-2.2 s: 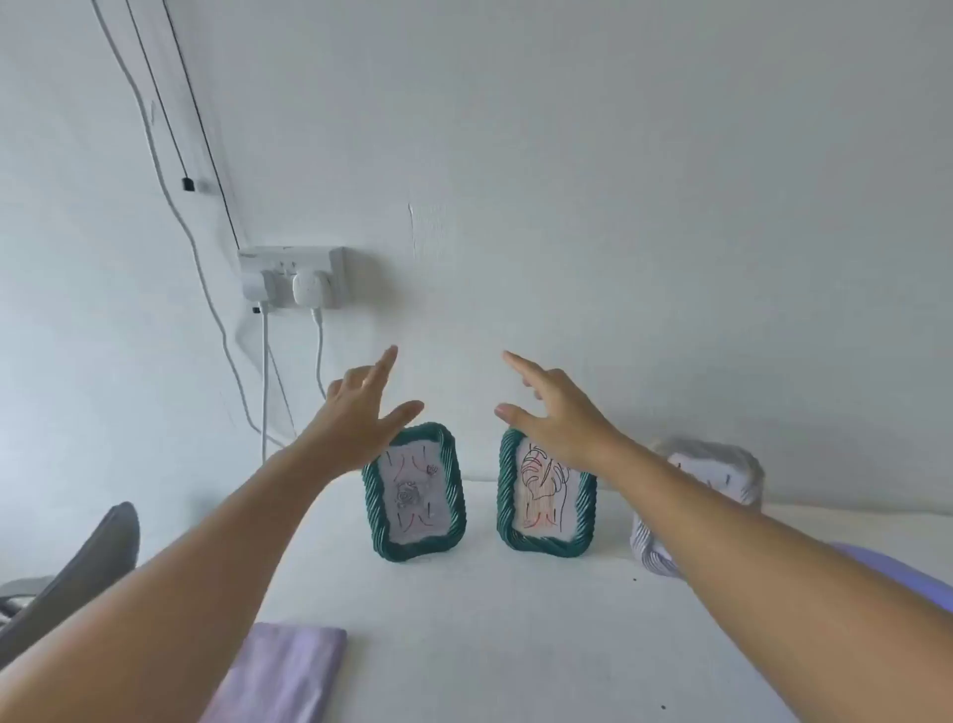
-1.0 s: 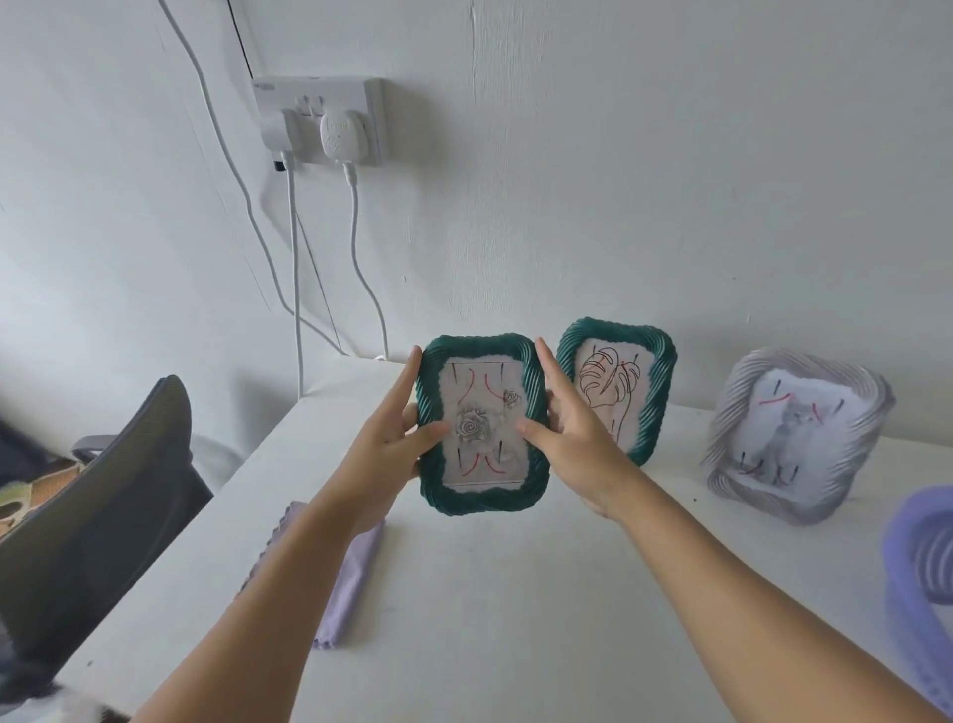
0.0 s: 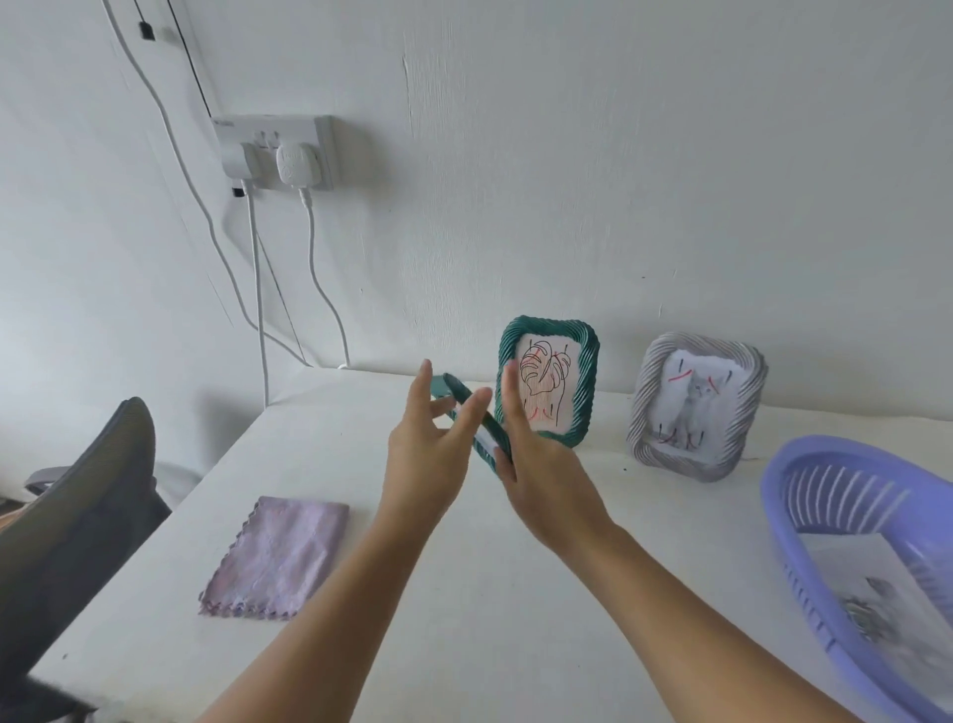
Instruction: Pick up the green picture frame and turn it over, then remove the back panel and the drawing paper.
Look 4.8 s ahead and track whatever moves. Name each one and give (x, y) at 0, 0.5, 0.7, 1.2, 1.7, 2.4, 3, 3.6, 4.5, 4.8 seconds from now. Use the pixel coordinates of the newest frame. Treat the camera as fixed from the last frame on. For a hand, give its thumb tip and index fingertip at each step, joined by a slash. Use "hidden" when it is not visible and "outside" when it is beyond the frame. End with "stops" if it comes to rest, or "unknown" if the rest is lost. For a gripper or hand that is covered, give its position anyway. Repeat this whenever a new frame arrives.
green picture frame: (474, 422) (492, 488) (498, 496) (507, 541) (509, 541) (510, 540) (510, 528) stops
brown cardboard back panel: hidden (492, 486) (498, 496) (507, 540) (509, 541) (510, 541) (508, 528) stops
left hand: (483, 389)/(426, 356) (422, 428)/(431, 404) (433, 451)/(433, 439) (461, 491)/(460, 478) (469, 474)/(465, 480) (451, 476)/(459, 477) (455, 519)/(449, 474) (477, 599)/(472, 571) (477, 600)/(477, 584) (473, 578)/(478, 553)
right hand: (494, 446)/(516, 364) (493, 444)/(515, 398) (509, 463)/(535, 410) (520, 503)/(550, 472) (538, 471)/(551, 481) (560, 477)/(553, 485) (552, 514)/(550, 467) (546, 599)/(547, 565) (543, 599)/(546, 580) (552, 547)/(544, 519)

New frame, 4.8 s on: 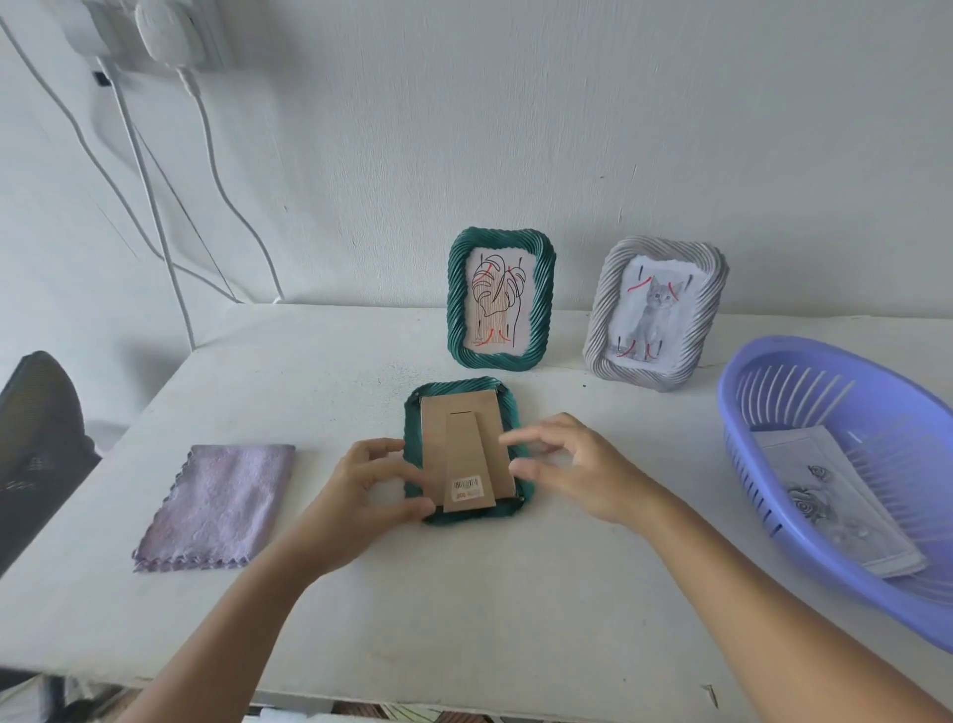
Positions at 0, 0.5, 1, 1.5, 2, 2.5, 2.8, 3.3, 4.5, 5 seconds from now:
green picture frame: (466, 450) (467, 450) (497, 452) stops
brown cardboard back panel: (466, 449) (467, 449) (498, 450) (493, 451) (492, 449) (493, 438) (491, 435) (408, 416) (365, 454) (365, 454)
left hand: (430, 504)/(434, 479) (409, 432)/(414, 409) (441, 432)/(450, 408) (441, 433)/(453, 408) (441, 432)/(451, 408) (456, 408)/(449, 380) (459, 407)/(461, 368) (375, 409)/(360, 359) (344, 422)/(344, 383) (444, 424)/(446, 389)
right hand: (511, 466)/(502, 439) (514, 428)/(514, 395) (537, 420)/(539, 389) (468, 444)/(500, 407) (473, 440)/(498, 414) (472, 429)/(508, 388) (483, 414)/(519, 366) (432, 407)/(449, 346) (419, 425)/(411, 391) (513, 430)/(530, 401)

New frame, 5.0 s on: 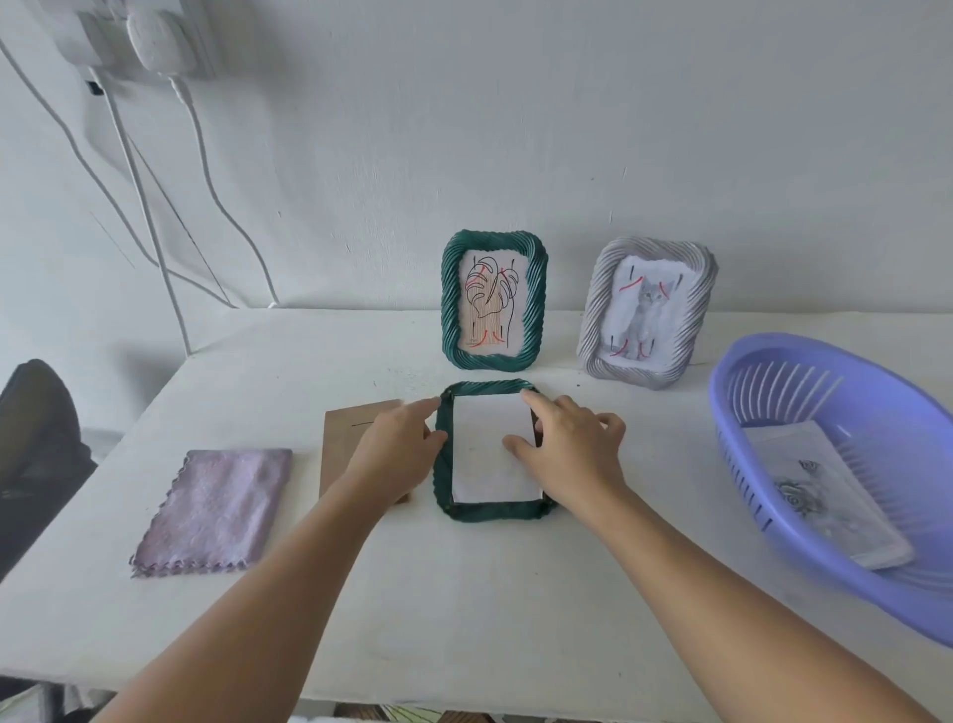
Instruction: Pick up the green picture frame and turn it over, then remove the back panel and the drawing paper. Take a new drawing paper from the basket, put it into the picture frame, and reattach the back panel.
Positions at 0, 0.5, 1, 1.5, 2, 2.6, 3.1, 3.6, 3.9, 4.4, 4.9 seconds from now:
drawing paper with rose sketch: (493, 449) (498, 446) (500, 443) (512, 423) (547, 417) (678, 452) (693, 469) (683, 472) stops
drawing paper with rose sketch: (816, 493) (816, 493) (816, 493) (816, 493) (816, 493) (816, 493) (816, 493) (816, 493) (804, 489) (800, 486) (799, 462)
purple plastic basket: (843, 473) (843, 473) (843, 473) (843, 473) (843, 473) (950, 484) (903, 483) (875, 480) (861, 478) (844, 475) (838, 474)
left hand: (440, 425)/(441, 391) (439, 426)/(442, 394) (441, 427)/(442, 394) (465, 393)/(436, 350) (520, 400)/(486, 337) (652, 433)/(616, 366) (683, 446)/(641, 381) (722, 394)/(681, 350) (742, 419)/(690, 363) (741, 423)/(687, 365) (754, 423)/(707, 364)
right hand: (509, 430)/(525, 401) (518, 432)/(523, 393) (515, 429)/(513, 408) (530, 403)/(529, 376) (590, 384)/(595, 335) (736, 396)/(783, 330) (702, 417)/(753, 352) (772, 410)/(786, 374) (771, 481)/(790, 438) (828, 453)/(816, 410) (816, 418)/(817, 369)

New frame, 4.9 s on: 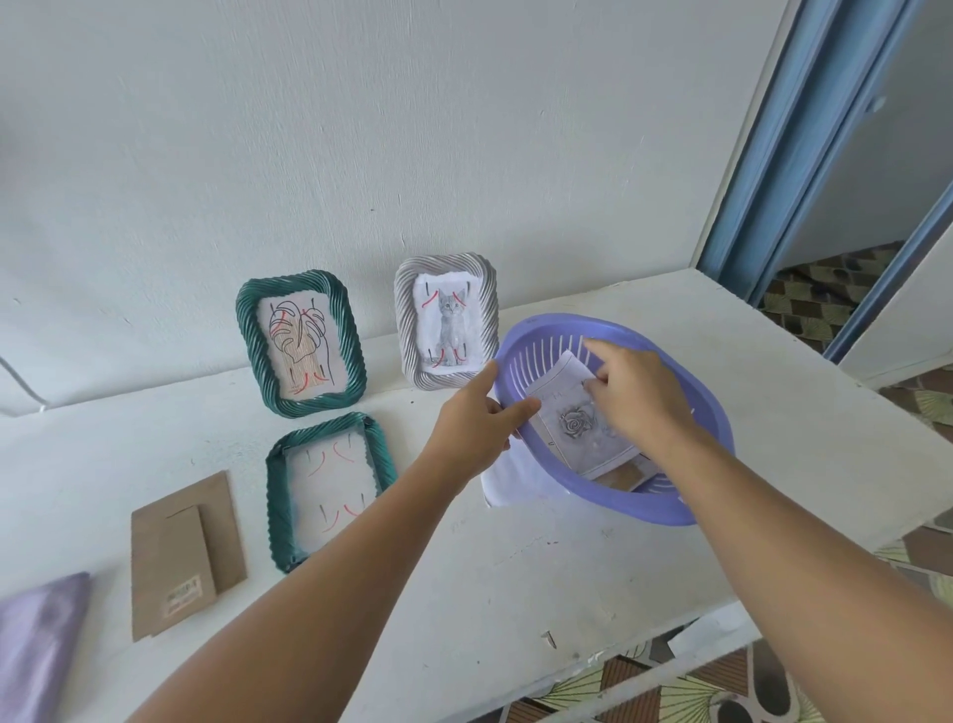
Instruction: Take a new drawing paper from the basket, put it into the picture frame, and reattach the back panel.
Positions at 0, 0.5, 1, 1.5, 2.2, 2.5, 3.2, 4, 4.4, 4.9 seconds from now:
brown cardboard back panel: (186, 553) (186, 553) (186, 553) (186, 553) (186, 553) (186, 553) (186, 553) (192, 546) (186, 509) (286, 447)
drawing paper with rose sketch: (579, 419) (418, 333) (287, 435) (257, 480) (276, 491) (275, 493) (274, 494) (259, 495) (235, 516) (235, 516)
left hand: (537, 397)/(499, 356) (429, 325)/(429, 318) (289, 404)/(276, 380) (288, 461)/(266, 410) (306, 482)/(297, 442) (304, 489)/(297, 447) (307, 488)/(293, 458) (197, 515)/(178, 495) (192, 481)/(159, 446) (260, 418)/(241, 386)
right hand: (591, 378)/(584, 338) (466, 333)/(479, 244) (342, 402)/(335, 342) (332, 446)/(326, 404) (346, 461)/(332, 425) (344, 468)/(333, 430) (350, 474)/(348, 441) (350, 476)/(347, 444) (338, 450)/(335, 413) (313, 433)/(311, 368)

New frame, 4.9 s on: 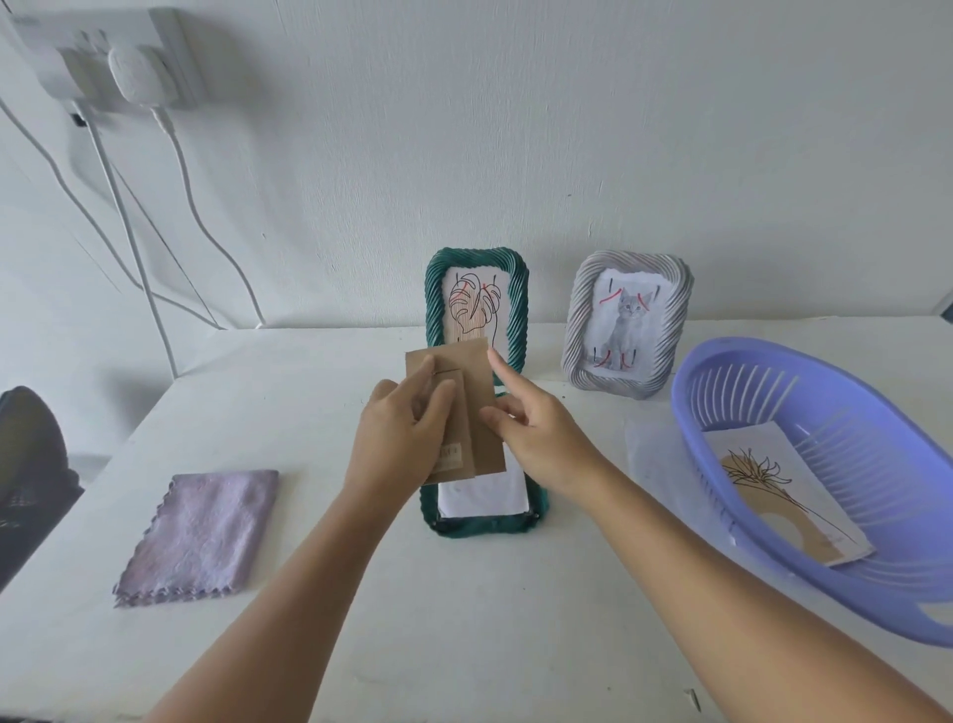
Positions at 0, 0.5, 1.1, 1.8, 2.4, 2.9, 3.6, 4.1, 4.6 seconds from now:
brown cardboard back panel: (456, 411) (475, 424) (482, 449) (482, 456) stops
left hand: (444, 380)/(430, 346) (444, 416)/(427, 365) (455, 433)/(439, 385) (454, 445)/(443, 398) (454, 454)/(448, 425) (454, 460)/(443, 441) (445, 432)/(434, 404) (446, 432)/(435, 413) (447, 433)/(443, 415)
right hand: (483, 405)/(492, 343) (506, 422)/(517, 362) (503, 444)/(515, 383) (505, 454)/(514, 397) (502, 466)/(509, 418) (517, 459)/(516, 420) (504, 434)/(517, 397) (504, 434)/(517, 399) (508, 430)/(508, 402)

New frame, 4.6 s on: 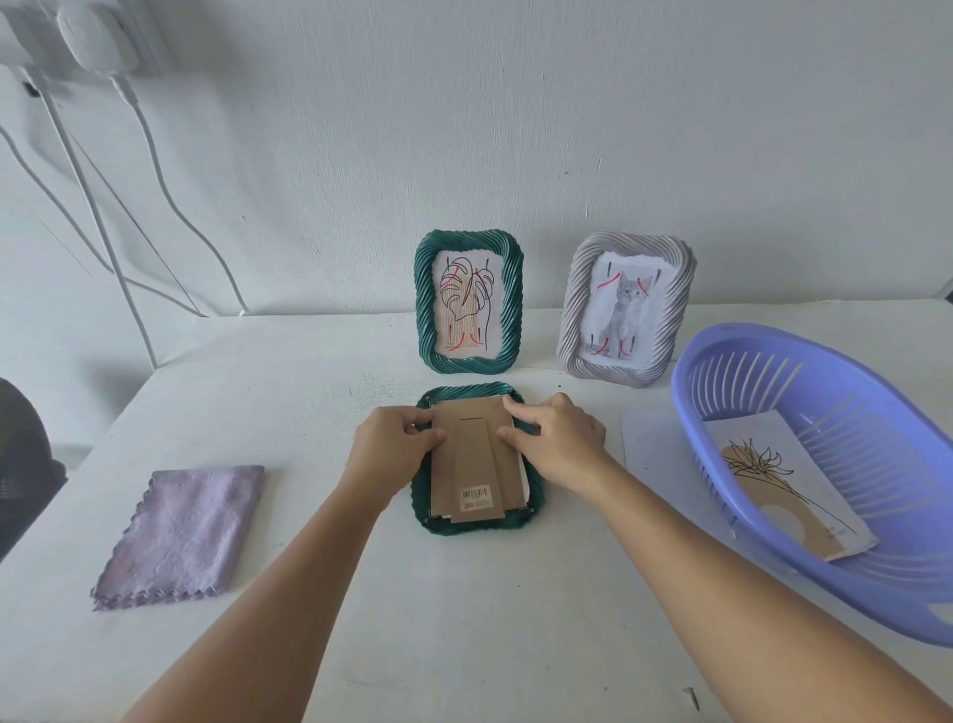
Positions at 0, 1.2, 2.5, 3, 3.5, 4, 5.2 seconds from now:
green picture frame: (476, 458) (473, 459) (476, 457) (476, 458) (478, 455) (461, 418) (417, 398)
brown cardboard back panel: (475, 456) (473, 459) (476, 457) (476, 458) (477, 453) (461, 420) hidden
left hand: (439, 425)/(435, 406) (446, 520)/(445, 482) (464, 478)/(453, 430) (463, 477)/(452, 429) (444, 444)/(401, 417) (431, 438)/(391, 368) (355, 381)/(336, 342)
right hand: (502, 421)/(502, 392) (470, 480)/(475, 431) (510, 516)/(492, 454) (509, 499)/(491, 459) (531, 437)/(536, 401) (515, 426)/(525, 360) (461, 366)/(475, 323)

